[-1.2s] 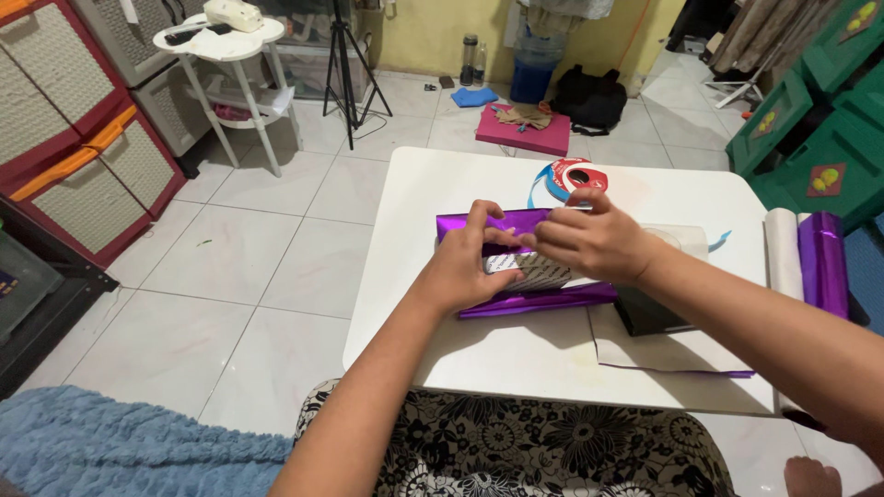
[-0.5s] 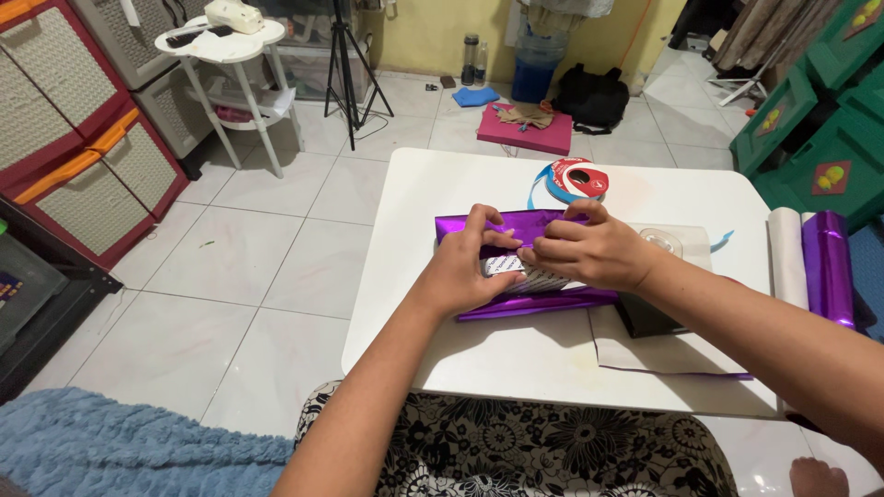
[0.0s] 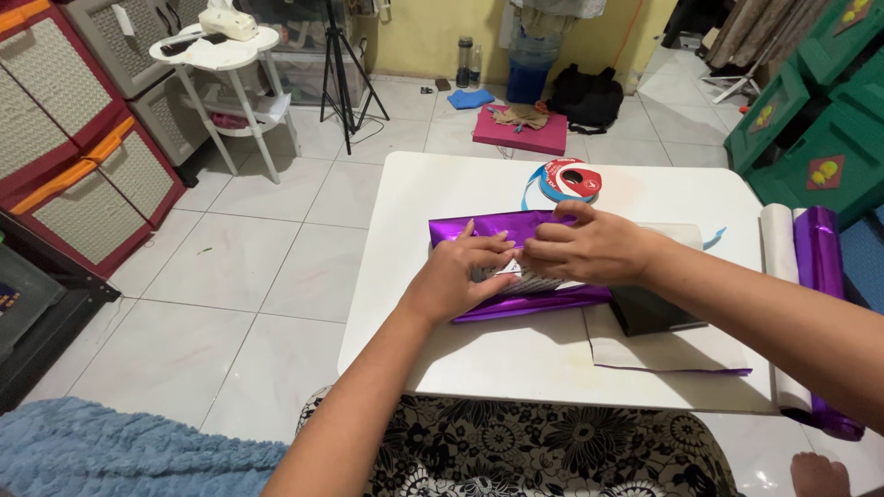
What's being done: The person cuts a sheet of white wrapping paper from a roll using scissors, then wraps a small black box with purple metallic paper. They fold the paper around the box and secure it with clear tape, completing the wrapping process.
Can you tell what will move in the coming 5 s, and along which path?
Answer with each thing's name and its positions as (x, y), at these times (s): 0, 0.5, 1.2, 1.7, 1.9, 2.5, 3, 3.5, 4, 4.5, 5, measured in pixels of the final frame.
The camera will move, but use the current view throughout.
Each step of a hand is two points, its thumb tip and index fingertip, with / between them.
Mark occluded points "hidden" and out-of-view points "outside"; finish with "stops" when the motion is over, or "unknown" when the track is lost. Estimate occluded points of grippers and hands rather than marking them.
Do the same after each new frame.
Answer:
purple metallic wrapping sheet: (517, 235) (524, 243) (514, 244) (516, 244) (513, 254) (513, 301) (509, 302) (512, 308) (505, 280) (501, 257) (499, 259)
small white patterned box: (521, 277) (520, 273) (517, 277) (522, 275) (522, 279) (523, 276) (525, 270) (521, 267) (500, 254) hidden hidden
left hand: (513, 282)/(511, 261) (511, 287)/(508, 266) (510, 284)/(506, 265) (510, 282)/(509, 261) (508, 285)/(506, 267) (517, 301)/(541, 220) (518, 295)/(535, 219) (531, 275)/(523, 235) (459, 194)/(500, 219) (472, 229)/(418, 215) (468, 247)/(459, 264)
right hand: (554, 264)/(525, 258) (590, 257)/(559, 247) (528, 301)/(535, 244) (575, 302)/(576, 261) (546, 334)/(555, 302) (543, 335)/(538, 321) (537, 358)/(538, 310) (539, 377)/(537, 360) (535, 274)/(543, 257) (520, 232)/(536, 214) (508, 229)/(520, 214)

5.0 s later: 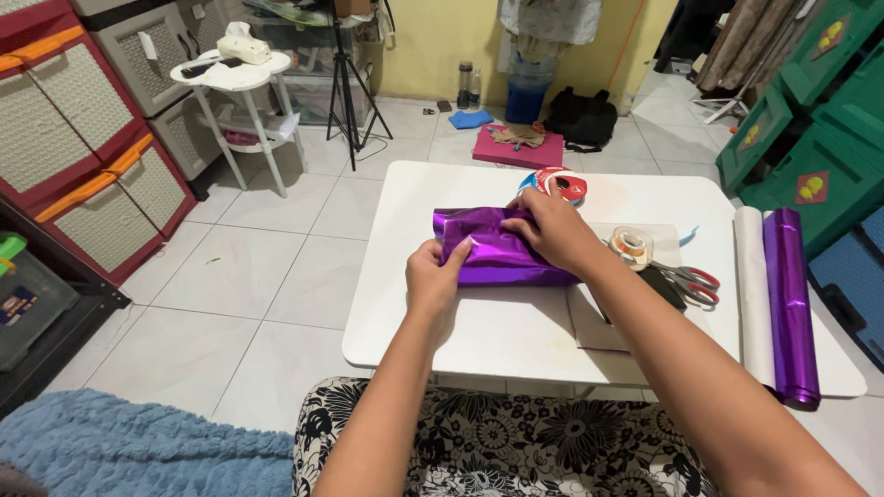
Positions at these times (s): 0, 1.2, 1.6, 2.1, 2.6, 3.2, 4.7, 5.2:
purple metallic wrapping sheet: (497, 251) (504, 254) (511, 261) (500, 264) (509, 272) (504, 274) (513, 266) (517, 269)
left hand: (468, 240)/(460, 257) (466, 217)/(459, 235) (470, 215)/(459, 234) (465, 226)/(464, 232) (467, 229)/(465, 237) (472, 239)/(470, 237) (501, 275)/(501, 249) (516, 271)/(513, 244)
right hand: (505, 224)/(517, 211) (503, 226)/(517, 218) (506, 231)/(522, 224) (506, 233)/(521, 232) (517, 241)/(534, 254) (516, 242)/(535, 245) (538, 240)/(549, 225) (534, 259)/(533, 239)

